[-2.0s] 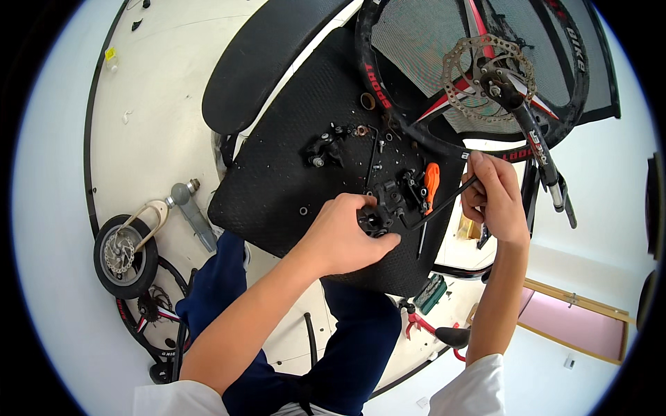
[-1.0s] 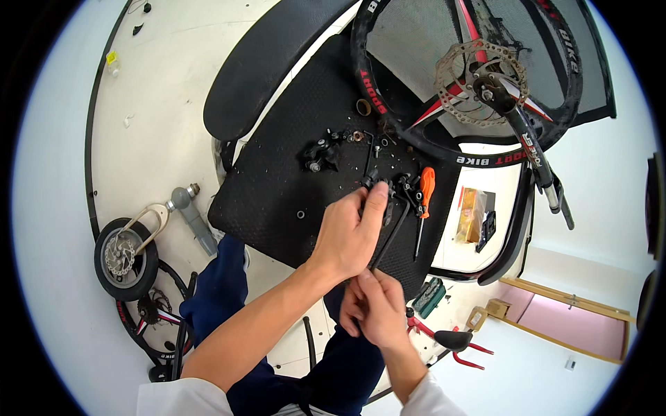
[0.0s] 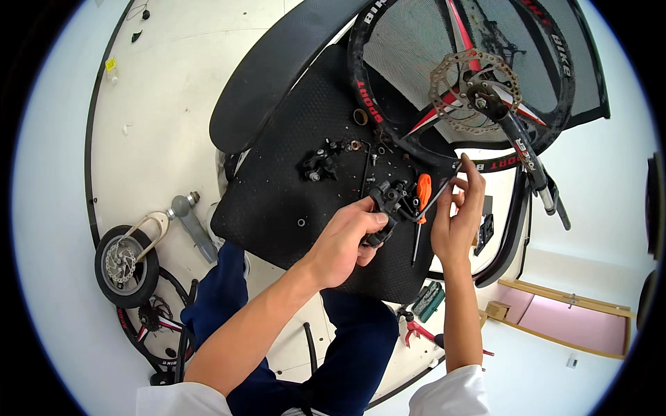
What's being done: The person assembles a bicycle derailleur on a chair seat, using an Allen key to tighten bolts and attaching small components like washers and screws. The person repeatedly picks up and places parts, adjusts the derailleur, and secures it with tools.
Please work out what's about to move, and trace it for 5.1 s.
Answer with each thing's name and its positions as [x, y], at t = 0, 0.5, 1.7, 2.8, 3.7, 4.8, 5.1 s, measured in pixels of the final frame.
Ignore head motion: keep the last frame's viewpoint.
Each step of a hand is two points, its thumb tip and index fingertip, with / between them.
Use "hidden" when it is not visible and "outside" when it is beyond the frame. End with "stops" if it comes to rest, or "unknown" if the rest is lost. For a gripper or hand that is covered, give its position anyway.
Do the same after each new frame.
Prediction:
black brake caliper (derailleur body): [384, 210] [390, 212] [388, 231] [349, 195] [392, 217] [355, 184] [362, 187]
large black Allen key: [434, 198] [382, 254] [411, 221] [381, 197] [398, 256] hidden hidden
left hand: [378, 217]/[388, 224] [390, 224]/[377, 212] [391, 246]/[376, 238] [340, 185]/[368, 203] [397, 230]/[383, 211] [375, 178]/[360, 183] [381, 184]/[366, 181]
right hand: [448, 183]/[463, 157] [369, 273]/[364, 291] [433, 190]/[425, 193] [400, 201]/[390, 216] [378, 274]/[388, 298] [372, 187]/[359, 197] [378, 191]/[364, 199]

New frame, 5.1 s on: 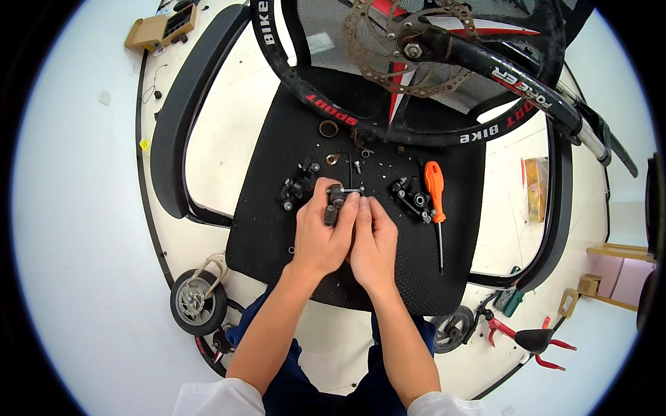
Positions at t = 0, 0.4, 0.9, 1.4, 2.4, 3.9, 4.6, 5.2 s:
black brake caliper (derailleur body): [335, 203] [329, 208] [312, 199] [299, 191] [308, 205] [299, 196] [301, 200] [290, 213]
large black Allen key: hidden [363, 270] [387, 175] [385, 170] [353, 215] [380, 216] [362, 207] [358, 242]
silver bolt with washer: [354, 190] [372, 204] hidden hidden [332, 218] [347, 204] [347, 207] [335, 218]
left hand: [353, 194]/[342, 194] [331, 193]/[334, 191] [304, 190]/[330, 177] [289, 189]/[316, 171] [300, 207]/[325, 181] [338, 207]/[323, 192] [339, 210]/[323, 195] [328, 223]/[311, 204]
right hand: [360, 200]/[353, 212] [383, 201]/[376, 216] [375, 176]/[387, 184] [372, 176]/[375, 174] [340, 219]/[343, 211] [375, 203]/[353, 193] [362, 201]/[352, 214] [344, 208]/[343, 234]

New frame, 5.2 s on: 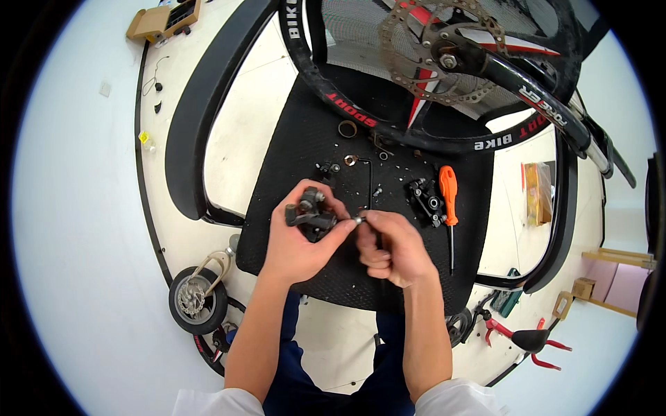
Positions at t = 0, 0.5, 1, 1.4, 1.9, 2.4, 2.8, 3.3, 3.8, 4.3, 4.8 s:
black brake caliper (derailleur body): [311, 214] [285, 210] [305, 214] [310, 214] [323, 221] [320, 216] [331, 219] [323, 222] [294, 208] [313, 235] [274, 270]
large black Allen key: [379, 244] [363, 218] [347, 226] [352, 225] [358, 262] [356, 226] [366, 223] [354, 271] [335, 264] [368, 218] [333, 260]
silver bolt with washer: [357, 220] [341, 219] [331, 223] [339, 218] [347, 219] [345, 222] [355, 221] [350, 233] hidden hidden hidden
left hand: [349, 225]/[333, 206] [297, 198]/[298, 196] [307, 202]/[325, 206] [322, 223]/[329, 211] [326, 226]/[340, 213] [311, 206]/[331, 207] [341, 228]/[349, 214] [338, 229]/[339, 217] [294, 198]/[304, 193] [305, 227]/[316, 226] [271, 256]/[284, 262]
right hand: [365, 211]/[364, 237] [348, 219]/[350, 223] [334, 230]/[340, 222] [341, 227]/[341, 225] [354, 211]/[337, 217] [345, 232]/[353, 220] [360, 229]/[355, 220] [363, 252]/[339, 226] [346, 250]/[334, 219] [345, 233]/[337, 249] [309, 281]/[306, 288]

